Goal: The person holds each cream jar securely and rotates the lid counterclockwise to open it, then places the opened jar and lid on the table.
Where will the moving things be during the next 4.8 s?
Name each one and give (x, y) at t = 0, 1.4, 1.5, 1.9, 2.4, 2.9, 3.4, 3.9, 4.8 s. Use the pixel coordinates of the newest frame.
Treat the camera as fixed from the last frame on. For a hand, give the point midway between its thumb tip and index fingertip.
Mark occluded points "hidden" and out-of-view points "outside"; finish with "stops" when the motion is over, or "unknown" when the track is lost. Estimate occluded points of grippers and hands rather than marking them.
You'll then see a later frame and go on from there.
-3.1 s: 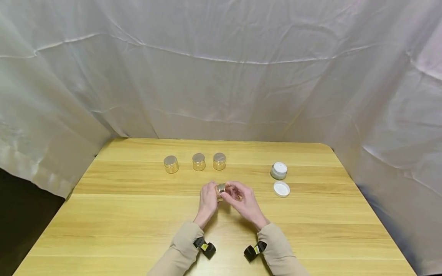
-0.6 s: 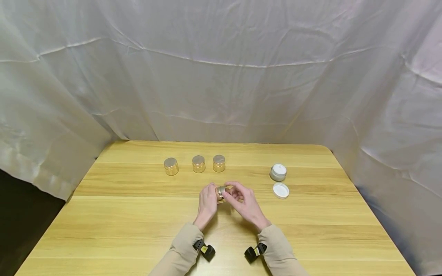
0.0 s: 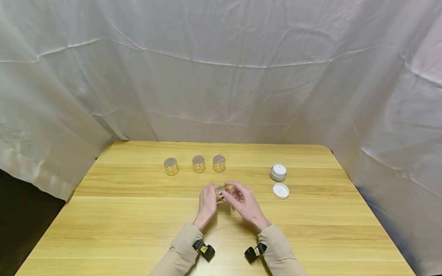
left hand: (216, 189) (226, 185) stops

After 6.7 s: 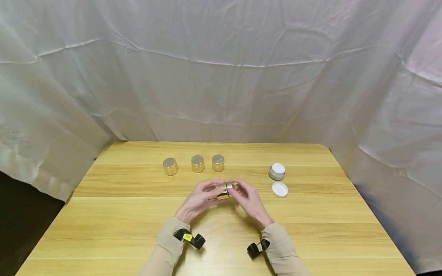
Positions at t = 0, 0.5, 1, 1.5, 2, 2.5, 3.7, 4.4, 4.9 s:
gold cream jar: (222, 190) (223, 190) (224, 189) (224, 187) (224, 188) (223, 186) (222, 185) (230, 175) (240, 167)
gold lid with white lining: (231, 188) (232, 188) (240, 185) (243, 187) (249, 189) (253, 189) stops
left hand: (225, 187) (225, 186) (225, 186) (226, 186) (225, 189) (224, 186) (224, 187) (234, 175) (244, 165)
right hand: (231, 186) (233, 186) (239, 182) (242, 185) (248, 187) (254, 187) (256, 188) stops

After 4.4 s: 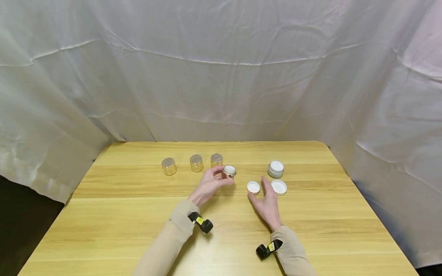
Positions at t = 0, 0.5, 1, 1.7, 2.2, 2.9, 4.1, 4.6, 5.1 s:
gold cream jar: (229, 173) (239, 165) (243, 165) (249, 169) stops
left hand: (233, 174) (242, 164) (247, 163) (252, 166) (252, 166) (251, 165) (240, 150) (227, 151) (219, 157)

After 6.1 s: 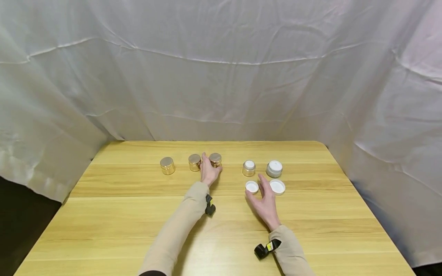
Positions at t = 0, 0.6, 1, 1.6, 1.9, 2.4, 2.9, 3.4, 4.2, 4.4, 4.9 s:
gold cream jar with lid: (215, 160) (215, 161) (216, 165) (210, 174) (213, 180) (220, 185) stops
left hand: (214, 160) (216, 161) (221, 169) (211, 173) (213, 177) (222, 186) stops
right hand: (254, 183) (254, 183) (254, 183) (254, 181) (238, 180) (228, 181) (228, 184) stops

